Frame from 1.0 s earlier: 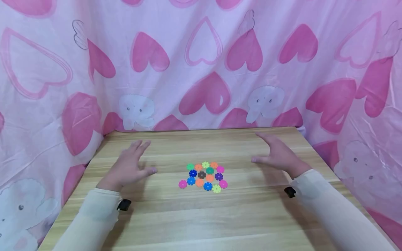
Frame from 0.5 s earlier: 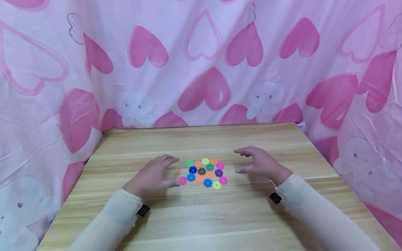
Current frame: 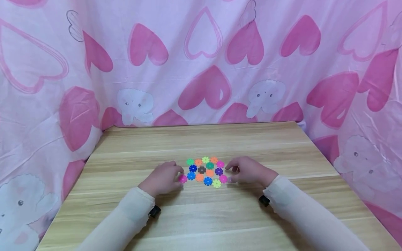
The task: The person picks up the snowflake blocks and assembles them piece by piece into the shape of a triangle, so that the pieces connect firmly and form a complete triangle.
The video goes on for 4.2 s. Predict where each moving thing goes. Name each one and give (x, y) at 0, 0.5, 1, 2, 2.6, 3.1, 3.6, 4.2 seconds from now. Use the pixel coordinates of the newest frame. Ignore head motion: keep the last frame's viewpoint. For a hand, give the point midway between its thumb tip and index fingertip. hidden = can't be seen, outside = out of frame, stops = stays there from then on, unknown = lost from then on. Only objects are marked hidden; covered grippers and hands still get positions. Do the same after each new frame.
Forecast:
pink snowflake block: (183, 179) (183, 178) (185, 176) (196, 150) (198, 153) (198, 153) (194, 149) (195, 150)
pink snowflake block: (223, 179) (223, 178) (222, 176) (209, 149) (208, 153) (207, 153) (203, 149) (204, 150)
left hand: (183, 181) (184, 180) (187, 178) (197, 153) (199, 157) (200, 156) (195, 151) (196, 152)
right hand: (227, 177) (225, 182) (222, 179) (209, 151) (207, 155) (208, 153) (217, 151) (221, 166)

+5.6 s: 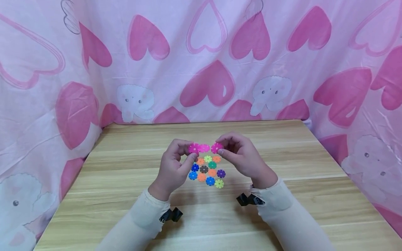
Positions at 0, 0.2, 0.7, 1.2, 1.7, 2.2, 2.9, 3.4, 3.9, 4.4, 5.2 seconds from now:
pink snowflake block: (194, 149) (195, 149) (196, 152) (190, 155) (187, 157) (187, 156) (186, 158) (185, 158) (184, 158) (187, 161) (189, 162)
pink snowflake block: (204, 149) (205, 149) (205, 151) (199, 153) (197, 154) (197, 154) (196, 155) (194, 155) (194, 155) (195, 158) (198, 158)
pink snowflake block: (216, 148) (215, 149) (214, 151) (209, 152) (206, 152) (206, 152) (205, 153) (203, 152) (203, 153) (205, 157) (207, 156)
purple snowflake block: (221, 174) (221, 174) (221, 174) (221, 174) (221, 174) (221, 174) (221, 173) (215, 155) (213, 151) (216, 156) (217, 156)
left hand: (196, 150) (197, 151) (200, 154) (198, 156) (202, 153) (202, 154) (201, 155) (201, 154) (200, 154) (203, 158) (205, 158)
right hand: (218, 148) (217, 148) (215, 151) (211, 152) (215, 148) (220, 166) (223, 176) (216, 156) (215, 152) (214, 158) (213, 157)

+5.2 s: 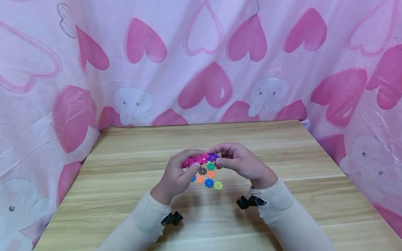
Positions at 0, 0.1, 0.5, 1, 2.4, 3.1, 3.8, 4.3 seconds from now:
pink snowflake block: (187, 164) (187, 164) (183, 163) (181, 162) (180, 160) (181, 160) (177, 154) (171, 145)
pink snowflake block: (195, 160) (195, 160) (193, 158) (191, 157) (189, 155) (189, 156) (186, 153) (180, 147)
pink snowflake block: (204, 158) (204, 159) (202, 156) (200, 155) (198, 153) (199, 155) (195, 153) (189, 149)
purple snowflake block: (213, 158) (213, 157) (211, 155) (209, 153) (207, 152) (208, 153) (203, 153) (196, 153)
yellow snowflake block: (218, 185) (218, 185) (218, 185) (218, 185) (216, 152) (218, 151) (212, 152) (205, 155)
left hand: (203, 160) (203, 160) (200, 159) (198, 158) (196, 155) (197, 156) (188, 149) (178, 144)
right hand: (211, 159) (212, 157) (215, 161) (217, 183) (217, 153) (219, 151) (212, 154) (205, 156)

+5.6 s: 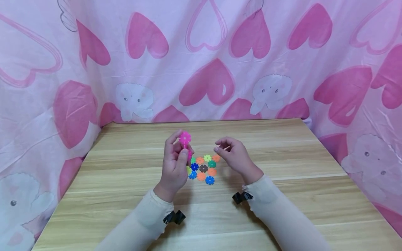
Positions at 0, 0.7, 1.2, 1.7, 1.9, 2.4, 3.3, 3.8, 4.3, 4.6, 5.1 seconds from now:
pink snowflake block: (185, 138) (191, 142) (192, 143) (191, 142) (192, 143) (196, 146) (199, 150) (200, 154) (194, 147) (190, 144) (190, 144)
pink snowflake block: (186, 147) (191, 150) (191, 151) (190, 151) (191, 151) (194, 153) (195, 158) (194, 156) (193, 154) (190, 153) (189, 153)
pink snowflake block: (190, 155) (194, 158) (194, 159) (193, 159) (193, 160) (192, 161) (190, 163) (191, 165) (186, 160) (183, 158) (183, 158)
orange snowflake block: (216, 158) (217, 160) (223, 167) (219, 157) (215, 150) (212, 148) (210, 152) (210, 155) (204, 148) (201, 145) (200, 145)
left hand: (186, 140) (193, 144) (193, 146) (193, 146) (194, 146) (196, 149) (200, 155) (201, 157) (196, 150) (191, 148) (190, 148)
right hand: (215, 147) (218, 165) (224, 172) (216, 159) (213, 150) (211, 148) (208, 153) (206, 156) (208, 149) (207, 168) (208, 183)

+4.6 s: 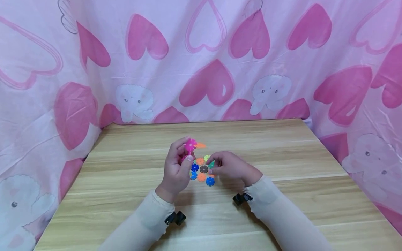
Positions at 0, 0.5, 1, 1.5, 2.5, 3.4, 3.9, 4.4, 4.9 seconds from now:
blue snowflake block: (210, 181) (210, 181) (212, 183) (208, 165) (213, 148) (211, 149) (208, 150) stops
right hand: (208, 169) (208, 183) (212, 186) (208, 167) (212, 148) (211, 149) (210, 145) (212, 154) (213, 177)

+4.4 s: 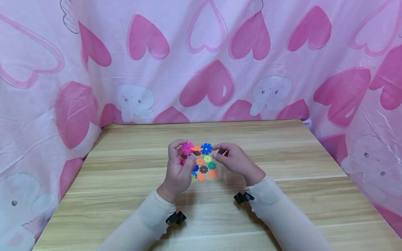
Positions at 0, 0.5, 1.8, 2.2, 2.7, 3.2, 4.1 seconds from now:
pink snowflake block: (188, 149) (187, 148) (185, 148) (185, 148) (186, 150) (188, 155) (189, 157)
orange snowflake block: (213, 174) (213, 174) (216, 149) (215, 150) (215, 150) (215, 154) (214, 155)
left hand: (192, 150) (191, 150) (189, 150) (189, 151) (192, 151) (198, 153) (201, 157)
right hand: (212, 154) (213, 177) (215, 149) (214, 149) (213, 150) (213, 154) (212, 155)

